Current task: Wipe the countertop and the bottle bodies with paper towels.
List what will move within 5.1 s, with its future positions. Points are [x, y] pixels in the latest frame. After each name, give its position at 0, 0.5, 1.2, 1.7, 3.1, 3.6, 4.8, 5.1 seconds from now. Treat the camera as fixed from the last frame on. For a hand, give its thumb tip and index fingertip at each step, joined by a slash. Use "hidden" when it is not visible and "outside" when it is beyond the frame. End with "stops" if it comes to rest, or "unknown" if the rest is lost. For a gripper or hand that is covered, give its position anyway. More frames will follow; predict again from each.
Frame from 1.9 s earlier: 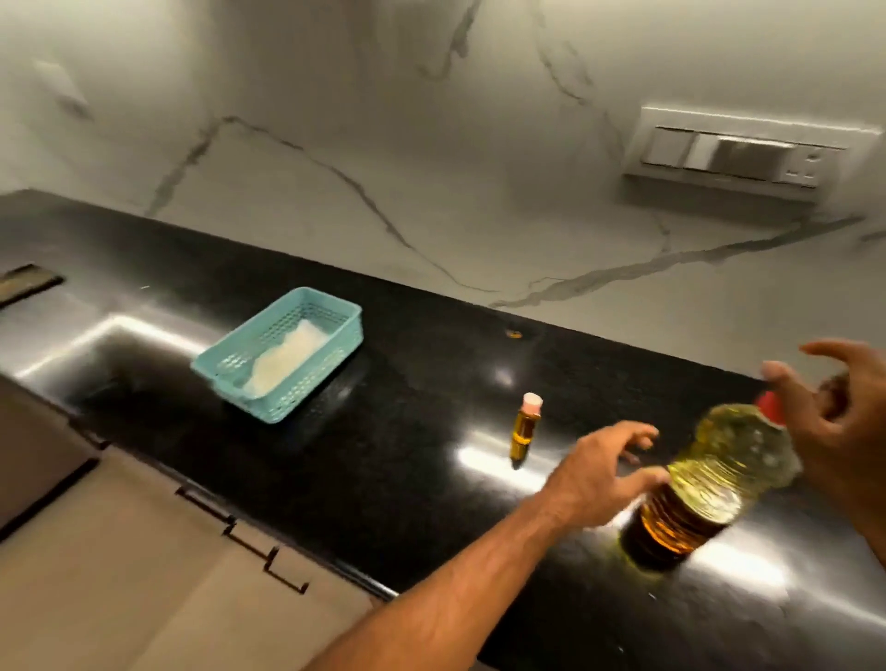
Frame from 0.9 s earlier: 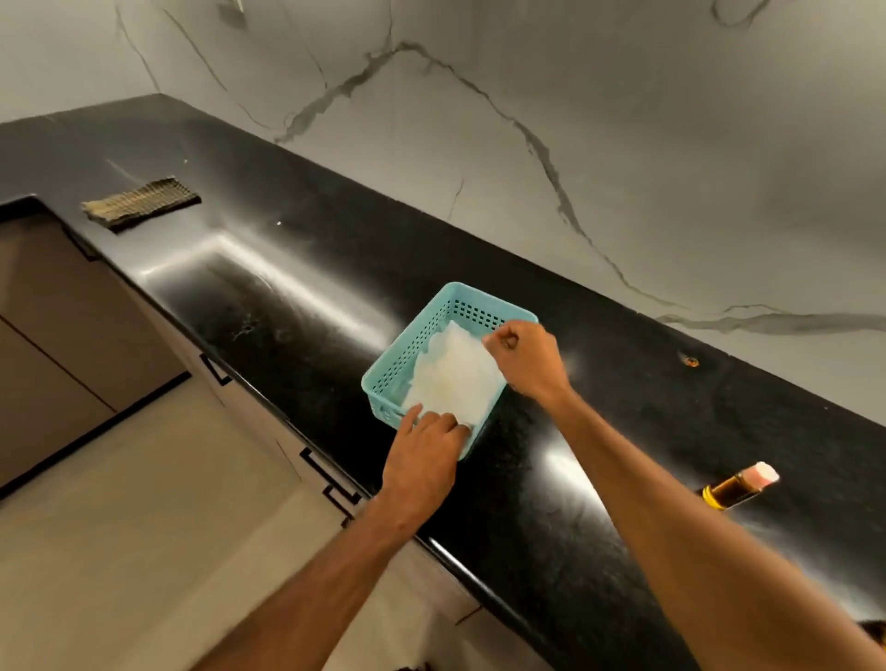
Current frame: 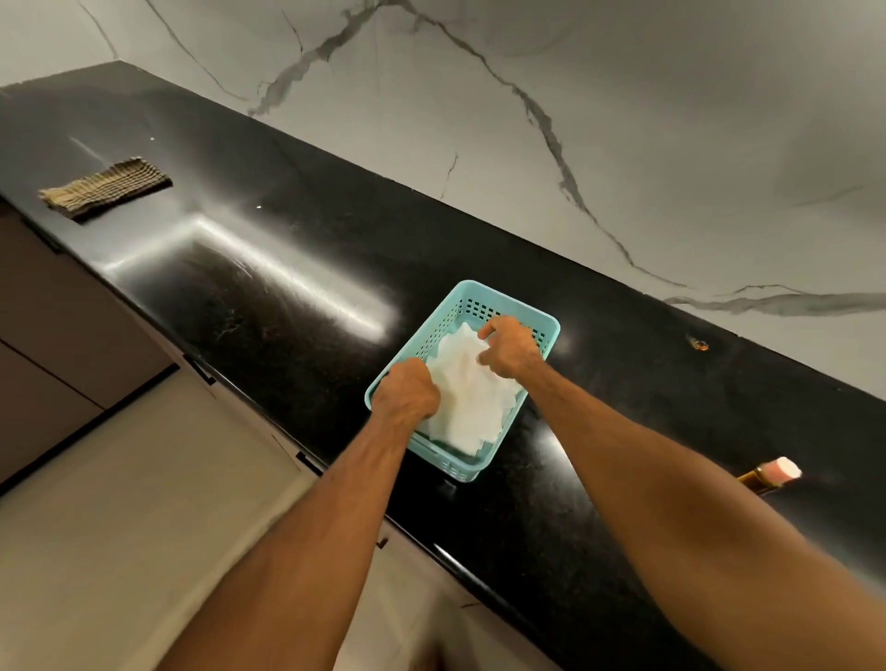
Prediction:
white paper towel: [468, 390] [473, 389] [490, 385] [598, 450] outside outside outside outside
small oil bottle with pink cap: [766, 477] [766, 477] [766, 477] [766, 477] outside outside outside [825, 511]
left hand: [431, 388]/[414, 379] [436, 382]/[421, 369] [491, 339]/[493, 309] [629, 420]/[621, 373] outside outside outside [863, 495]/[832, 477]
right hand: [481, 357]/[482, 335] [480, 351]/[485, 329] [548, 349]/[513, 371] [633, 429]/[593, 411] outside outside outside outside

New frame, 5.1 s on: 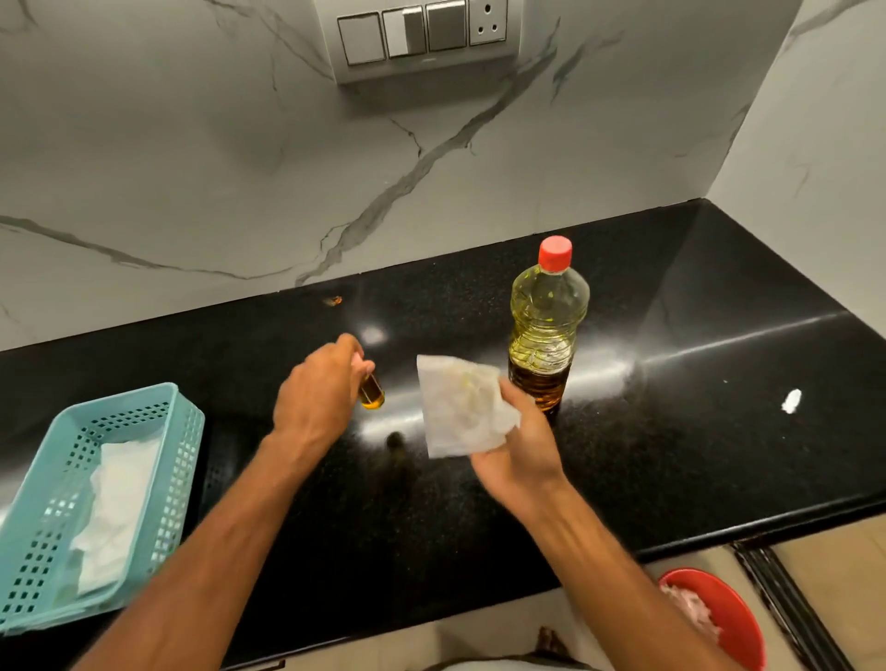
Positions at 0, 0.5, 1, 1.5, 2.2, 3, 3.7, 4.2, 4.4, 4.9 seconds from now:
white paper towel: [462, 405] [630, 390] [592, 275] [584, 275] [584, 319] [486, 400] [465, 386] [541, 372] [469, 381] [519, 383]
small oil bottle with pink cap: [367, 383] [404, 403] [415, 399] [427, 394] stops
large oil bottle with red cap: [545, 329] [545, 329] [549, 333] [536, 331] [530, 352] [534, 369] [537, 332] [506, 269] [507, 282] [501, 273]
left hand: [370, 357]/[356, 358] [407, 374]/[394, 369] [619, 236]/[565, 220] [612, 215]/[575, 236] [570, 206]/[534, 242] [605, 233]/[562, 255] [613, 155]/[564, 199] [563, 73]/[509, 145] [576, 90]/[524, 161] [559, 80]/[508, 147]
right hand: [498, 380]/[461, 369] [660, 375]/[638, 363] [588, 261]/[559, 261] [571, 229]/[530, 251] [584, 306]/[562, 310] [498, 339]/[488, 352] [523, 316]/[491, 335] [562, 354]/[523, 347] [512, 359]/[472, 353] [526, 363]/[504, 355]

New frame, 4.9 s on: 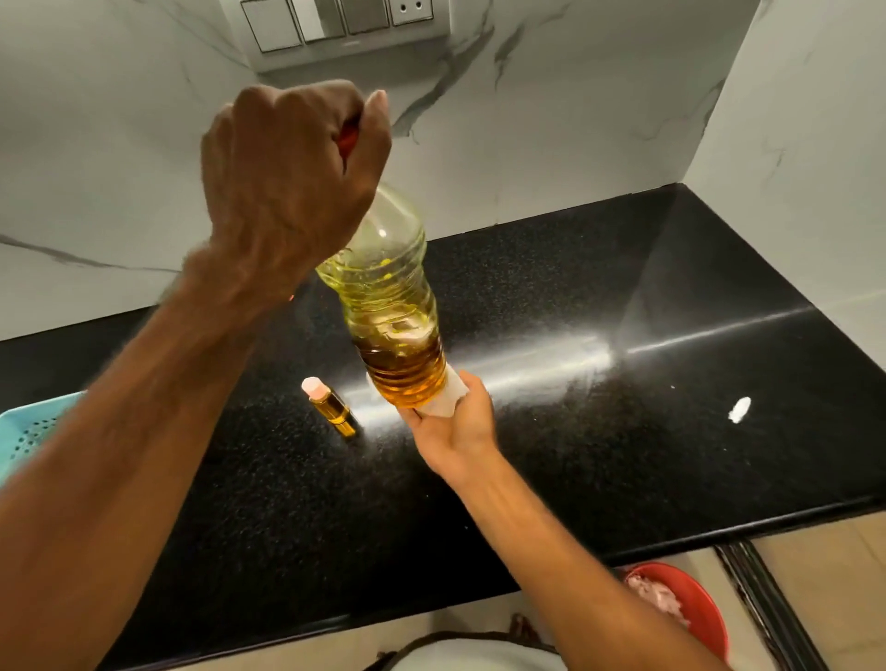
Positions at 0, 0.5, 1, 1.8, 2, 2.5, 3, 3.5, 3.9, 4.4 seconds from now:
white paper towel: [438, 393] [619, 383] [595, 355] [553, 374] [439, 407] [290, 413] [395, 474] [538, 381] [558, 322] [377, 412]
small oil bottle with pink cap: [330, 407] [330, 407] [330, 407] [316, 410] [303, 400] [276, 326] [305, 393] [327, 391] stops
large oil bottle with red cap: [383, 288] [442, 291] [448, 276] [444, 273] [444, 273] [444, 273] [444, 273] [444, 273] [452, 275] [416, 236]
left hand: [381, 83]/[350, 157] [442, 170]/[418, 203] [469, 190]/[416, 185] [317, 386]/[307, 386] [304, 367]/[296, 367] [291, 306]/[274, 298] [311, 364]/[299, 365] [353, 342]/[326, 311] [463, 190]/[437, 181] [425, 133]/[399, 122]
right hand: [448, 372]/[421, 365] [660, 378]/[626, 356] [580, 369]/[582, 348] [533, 416]/[542, 385] [419, 460]/[431, 421] [275, 460]/[289, 430] [389, 541]/[386, 492] [512, 417]/[524, 383] [529, 354]/[540, 326] [380, 465]/[371, 430]

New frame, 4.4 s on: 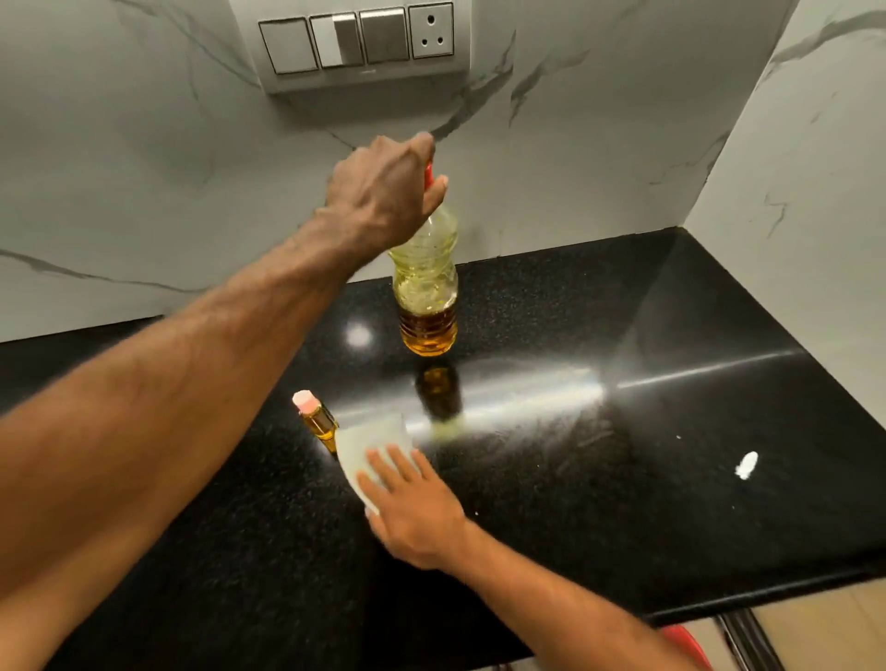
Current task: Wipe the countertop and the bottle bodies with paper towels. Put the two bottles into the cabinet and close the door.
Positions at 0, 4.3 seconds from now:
large oil bottle with red cap: [425, 270] [457, 323]

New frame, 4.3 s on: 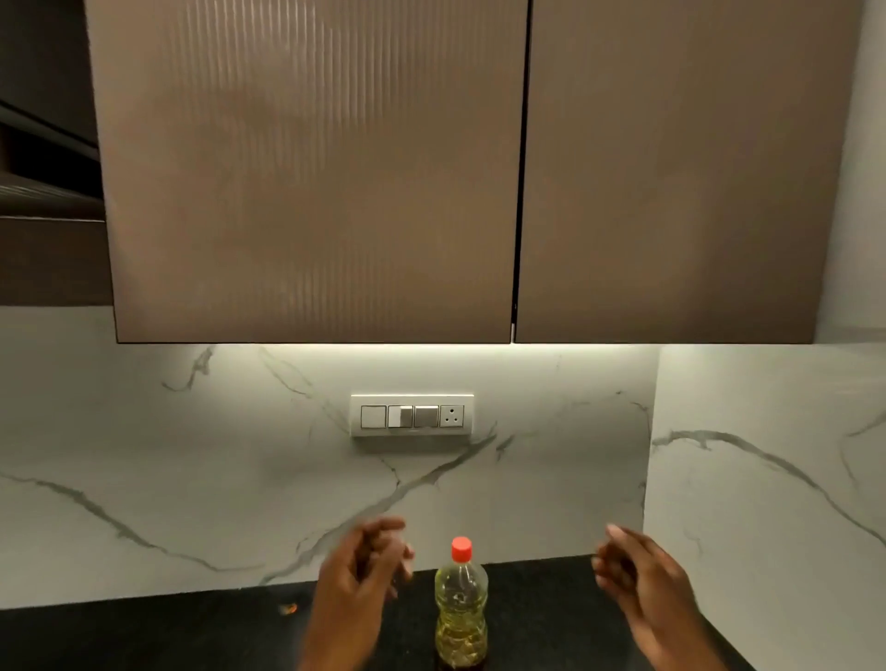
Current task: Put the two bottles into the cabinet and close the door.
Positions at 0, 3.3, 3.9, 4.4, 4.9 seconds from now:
large oil bottle with red cap: [461, 609] hidden hidden hidden [539, 140]

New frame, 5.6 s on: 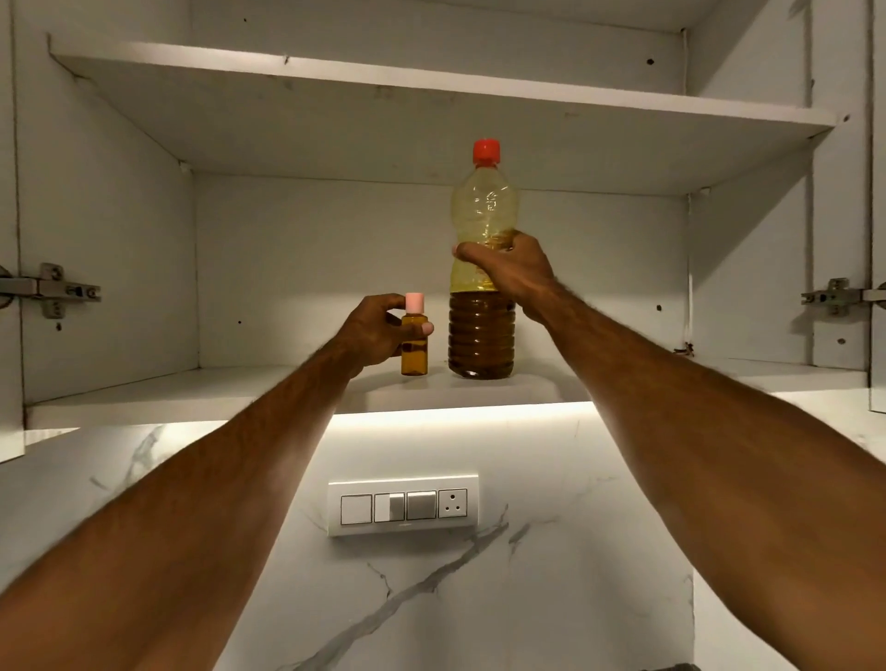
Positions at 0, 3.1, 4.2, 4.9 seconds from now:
brown cabinet door: [10, 228] hidden [261, 237] [264, 230]
brown cabinet door: [878, 208] hidden [789, 230] [748, 222]

